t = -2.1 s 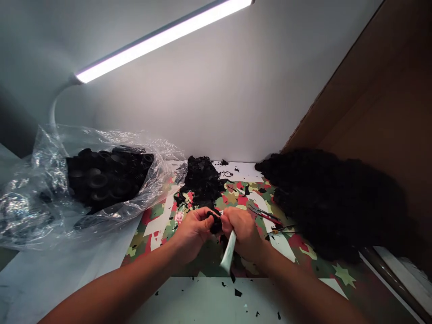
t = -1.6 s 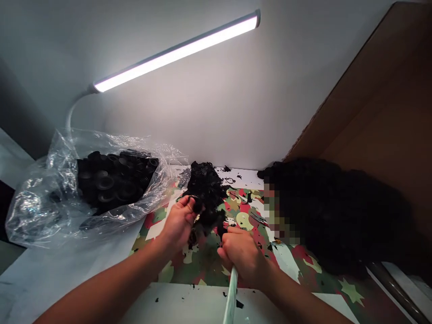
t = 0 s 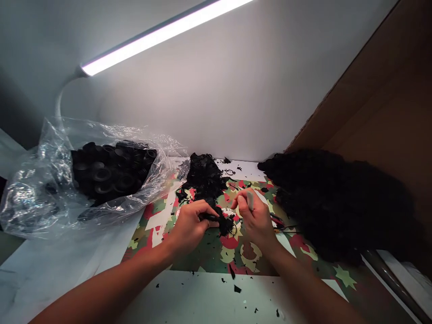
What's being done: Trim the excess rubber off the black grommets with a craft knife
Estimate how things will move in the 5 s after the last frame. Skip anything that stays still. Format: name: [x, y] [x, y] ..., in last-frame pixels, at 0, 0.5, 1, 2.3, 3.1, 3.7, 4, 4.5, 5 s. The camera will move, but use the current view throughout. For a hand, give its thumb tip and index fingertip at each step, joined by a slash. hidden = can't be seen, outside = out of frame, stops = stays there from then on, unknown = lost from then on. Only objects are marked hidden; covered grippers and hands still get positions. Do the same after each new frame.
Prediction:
white-handled craft knife: [249, 202] [246, 208] [237, 205] [241, 205] [251, 197] [237, 205] [263, 210] [260, 229] [248, 238]
black rubber grommet: [210, 217] [215, 211] [215, 213] [214, 205] hidden hidden hidden hidden hidden
black rubber grommet: hidden hidden hidden hidden [209, 214] [209, 214] [211, 212] [214, 202] [207, 207]
left hand: [216, 222]/[221, 220] [214, 210]/[213, 209] [216, 216]/[214, 212] [218, 212]/[212, 189] [138, 148]/[137, 151] [171, 167]/[170, 170] [212, 224]/[216, 212] [217, 208]/[215, 194] [216, 217]/[218, 203]
right hand: [239, 196]/[236, 205] [228, 205]/[224, 206] [232, 203]/[228, 207] [225, 206]/[224, 206] [241, 199]/[234, 199] [229, 201]/[228, 209] [251, 196]/[234, 207] [230, 209]/[224, 206] [225, 217]/[224, 222]

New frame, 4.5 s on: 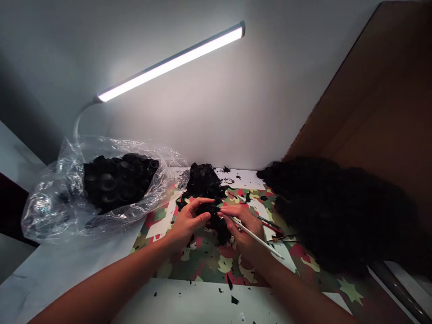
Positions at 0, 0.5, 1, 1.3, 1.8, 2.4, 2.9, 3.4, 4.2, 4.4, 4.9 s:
white-handled craft knife: [254, 236] [243, 245] [234, 250] [240, 237] [243, 238] [241, 220] [267, 223] [225, 237] [220, 233] hidden hidden
black rubber grommet: [212, 210] [205, 215] [205, 219] [214, 211] [207, 216] [212, 217] [208, 209] [213, 217] [212, 223] [215, 224] [221, 227]
left hand: [213, 215]/[213, 202] [213, 225]/[215, 211] [209, 228]/[214, 201] [211, 223]/[213, 195] [216, 221]/[215, 213] [218, 226]/[211, 216] [211, 214]/[212, 200] [216, 226]/[218, 211] [219, 227]/[215, 229] [220, 225]/[214, 230] [225, 232]/[215, 234]
right hand: [226, 216]/[220, 213] [221, 224]/[221, 229] [216, 227]/[211, 229] [222, 216]/[217, 214] [220, 221]/[219, 225] [229, 212]/[228, 218] [237, 206]/[233, 210] [220, 221]/[215, 214] [222, 220]/[220, 226] [223, 218]/[223, 222] [231, 206]/[233, 213]

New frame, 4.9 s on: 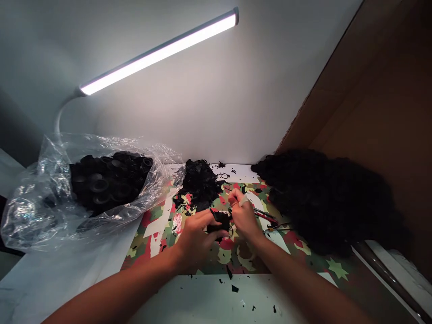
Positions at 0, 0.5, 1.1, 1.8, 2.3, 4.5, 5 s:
white-handled craft knife: hidden hidden [213, 243] [236, 204] [217, 230] [237, 200] [233, 201]
black rubber grommet: [218, 221] [207, 213] [206, 217] [206, 217] [208, 216] [211, 206] [208, 208]
left hand: [222, 226]/[213, 228] [216, 220]/[211, 212] [212, 221]/[207, 223] [216, 223]/[207, 221] [218, 221]/[211, 221] unknown
right hand: [228, 200]/[230, 206] [226, 198]/[222, 205] [214, 216]/[207, 218] [225, 200]/[227, 205] [221, 217]/[219, 220] [215, 198]/[222, 205] [213, 201]/[218, 207]

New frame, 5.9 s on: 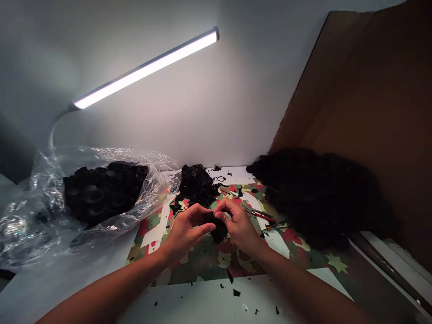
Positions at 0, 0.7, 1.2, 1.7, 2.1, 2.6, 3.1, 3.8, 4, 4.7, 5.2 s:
white-handled craft knife: [227, 215] [242, 226] [241, 225] [239, 229] [233, 211] [253, 212] [225, 225] [225, 229] [221, 231] [219, 212] [216, 275]
black rubber grommet: [211, 218] [202, 213] [204, 214] [202, 216] [201, 212] [197, 211] [207, 214] [204, 216] [203, 218] [204, 227] [197, 217]
left hand: [215, 225]/[213, 216] [204, 216]/[201, 212] [205, 218]/[200, 215] [205, 219]/[198, 216] [202, 217]/[199, 209] [195, 205]/[195, 208] [208, 219]/[208, 204] [205, 220]/[205, 214] [207, 223]/[206, 218] [210, 237]/[206, 228] [202, 215]/[198, 217]
right hand: [216, 210]/[217, 217] [214, 217]/[218, 221] [215, 215]/[220, 226] [213, 216]/[212, 224] [226, 202]/[226, 210] [226, 203]/[224, 206] [211, 217]/[213, 221] [209, 217]/[206, 216] [208, 219]/[204, 214] [210, 223]/[211, 225] [207, 225]/[207, 242]

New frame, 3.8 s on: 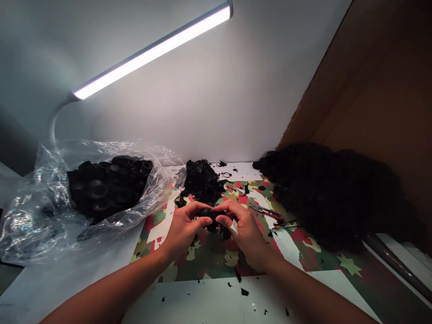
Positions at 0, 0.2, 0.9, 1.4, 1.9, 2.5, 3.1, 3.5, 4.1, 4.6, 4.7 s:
white-handled craft knife: [234, 228] [229, 230] [227, 210] [226, 276] [224, 216] [237, 210] [214, 231] [232, 204] [231, 210] [227, 209] [225, 212]
black rubber grommet: [211, 214] [210, 216] [212, 225] [204, 215] [205, 206] [208, 210] [207, 217] [204, 211] [203, 204] [208, 214] [207, 216]
left hand: [212, 218]/[212, 212] [214, 221]/[213, 216] [217, 235]/[213, 226] [210, 213]/[205, 214] [204, 208]/[201, 200] [210, 214]/[208, 207] [212, 222]/[212, 218] [211, 218]/[207, 207] [200, 203]/[203, 202] [213, 222]/[217, 209] [214, 223]/[217, 212]
right hand: [217, 215]/[213, 214] [216, 217]/[212, 212] [217, 221]/[219, 224] [215, 224]/[215, 241] [220, 202]/[220, 213] [213, 210]/[208, 205] [223, 208]/[219, 215] [219, 201]/[220, 208] [215, 207]/[219, 213] [214, 213]/[218, 219] [214, 215]/[218, 221]

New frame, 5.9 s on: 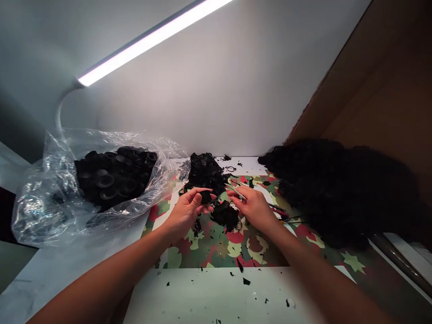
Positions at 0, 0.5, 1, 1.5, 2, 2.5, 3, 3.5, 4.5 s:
white-handled craft knife: [237, 192] [235, 204] [242, 199] [251, 198] [244, 222] [244, 227] [234, 249] [274, 205] [359, 176]
black rubber grommet: [205, 197] [211, 205] [212, 204] [203, 205] [205, 207] [205, 210] [203, 213] hidden hidden
small clump of black rubber scraps: [225, 215] [225, 215] [225, 215] [225, 215] [225, 215] [225, 215] [225, 215] [225, 215] [235, 194]
left hand: [202, 193]/[210, 192] [215, 211]/[211, 196] [212, 210]/[209, 196] [212, 209]/[207, 206] [213, 210]/[206, 209] [211, 212]/[207, 213] [211, 215]/[204, 214] [129, 159]/[131, 155] [231, 219]/[246, 213]
right hand: [231, 196]/[229, 198] [216, 208]/[217, 214] [215, 208]/[219, 214] [233, 191]/[222, 203] [218, 212]/[217, 215] [216, 215]/[214, 220] [214, 220]/[205, 223] [264, 177]/[251, 170] [346, 159]/[344, 158]

